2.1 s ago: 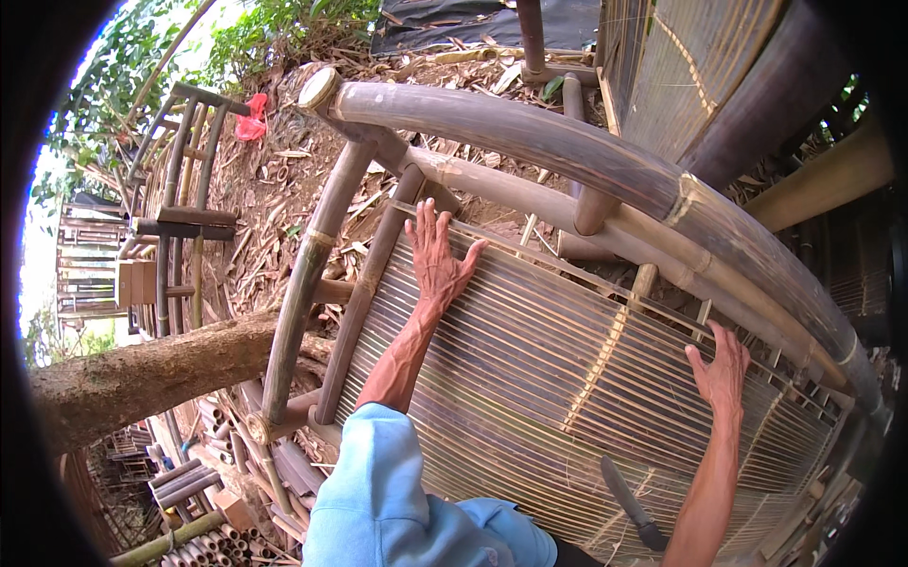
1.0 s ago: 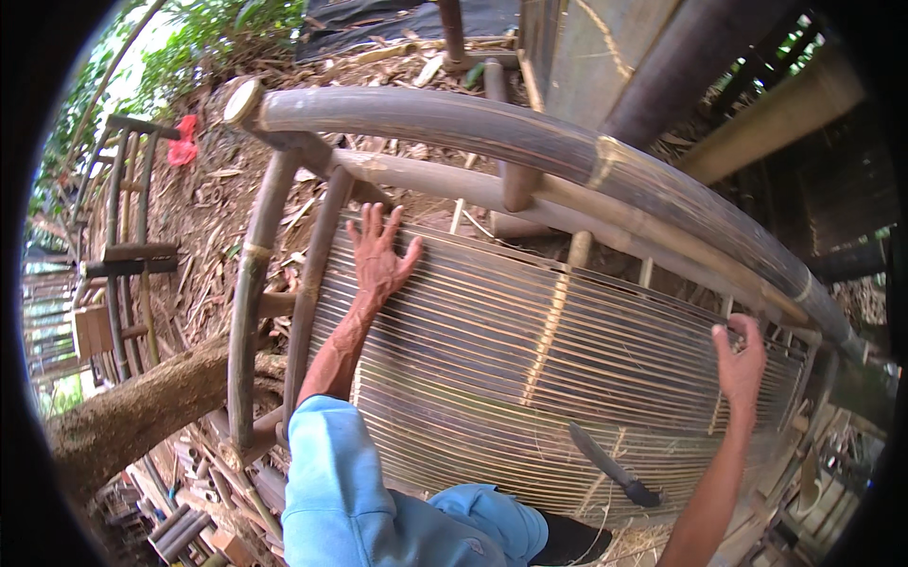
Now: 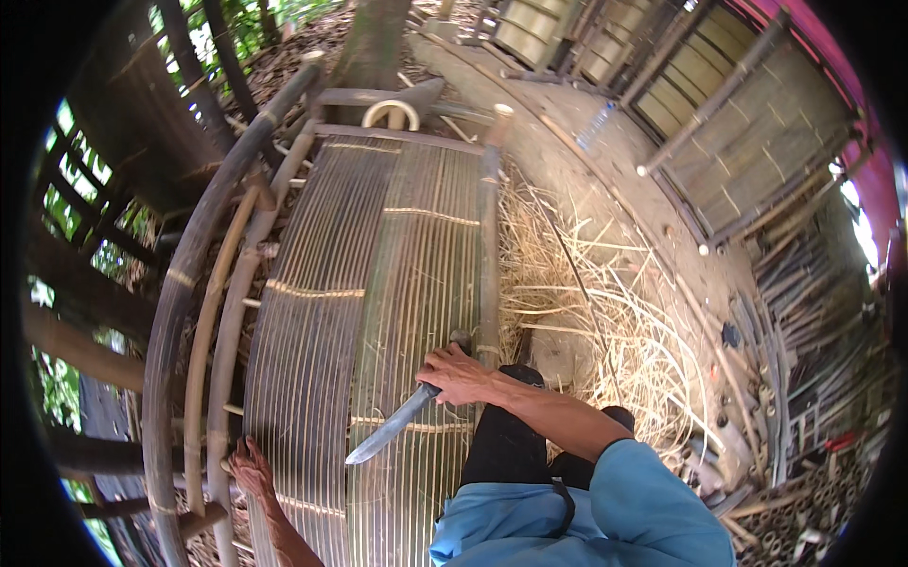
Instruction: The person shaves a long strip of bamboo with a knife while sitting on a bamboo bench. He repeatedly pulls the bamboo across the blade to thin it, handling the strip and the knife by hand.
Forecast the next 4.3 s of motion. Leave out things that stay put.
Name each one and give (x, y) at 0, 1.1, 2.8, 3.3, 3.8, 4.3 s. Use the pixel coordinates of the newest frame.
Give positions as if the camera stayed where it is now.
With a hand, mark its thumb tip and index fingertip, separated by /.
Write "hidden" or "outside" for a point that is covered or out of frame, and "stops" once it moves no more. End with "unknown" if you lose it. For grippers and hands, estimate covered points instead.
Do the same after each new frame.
long knife with black handle: (407, 410) (586, 376) (690, 388) (665, 342) (629, 339) (614, 315)
long flexible bamboo strip: (575, 276) (572, 330) hidden (632, 314) (575, 271) (702, 364)
left hand: (252, 439)/(242, 440) (491, 282)/(491, 279) unknown
right hand: (441, 400)/(426, 380) (589, 392)/(602, 390) (658, 421)/(662, 425) (631, 403)/(645, 390) (604, 401)/(618, 388) (586, 372)/(600, 348)

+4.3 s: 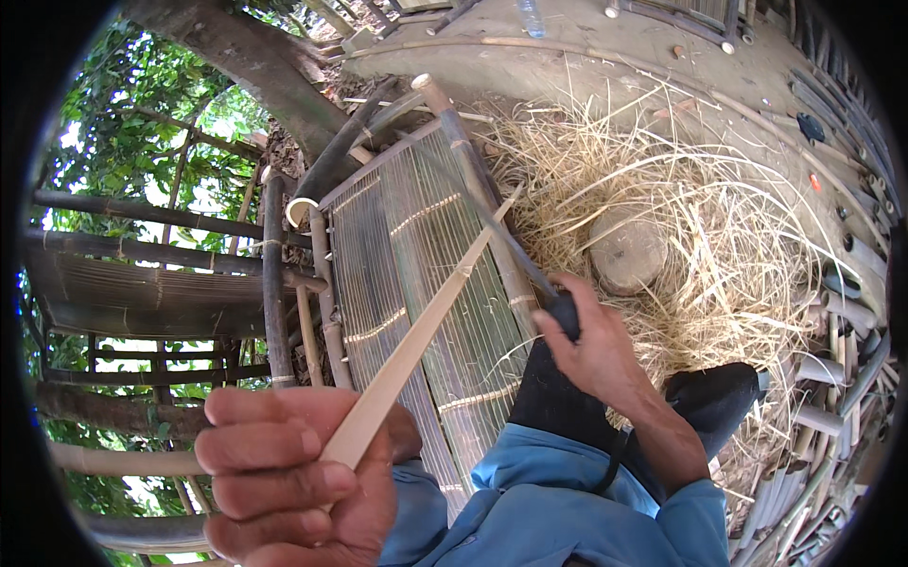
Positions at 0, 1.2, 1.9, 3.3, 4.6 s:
long knife with black handle: (519, 255) (453, 260) (507, 226) (618, 315) (636, 285)
long flexible bamboo strip: (390, 376) (478, 331) (469, 286) (459, 333) (653, 306)
left hand: outside/(314, 517) outside/(378, 536) outside/(344, 530) unknown
right hand: (548, 317)/(562, 280) (516, 330)/(532, 308) (540, 267)/(548, 255) (626, 387)/(651, 376) (633, 313)/(655, 300)

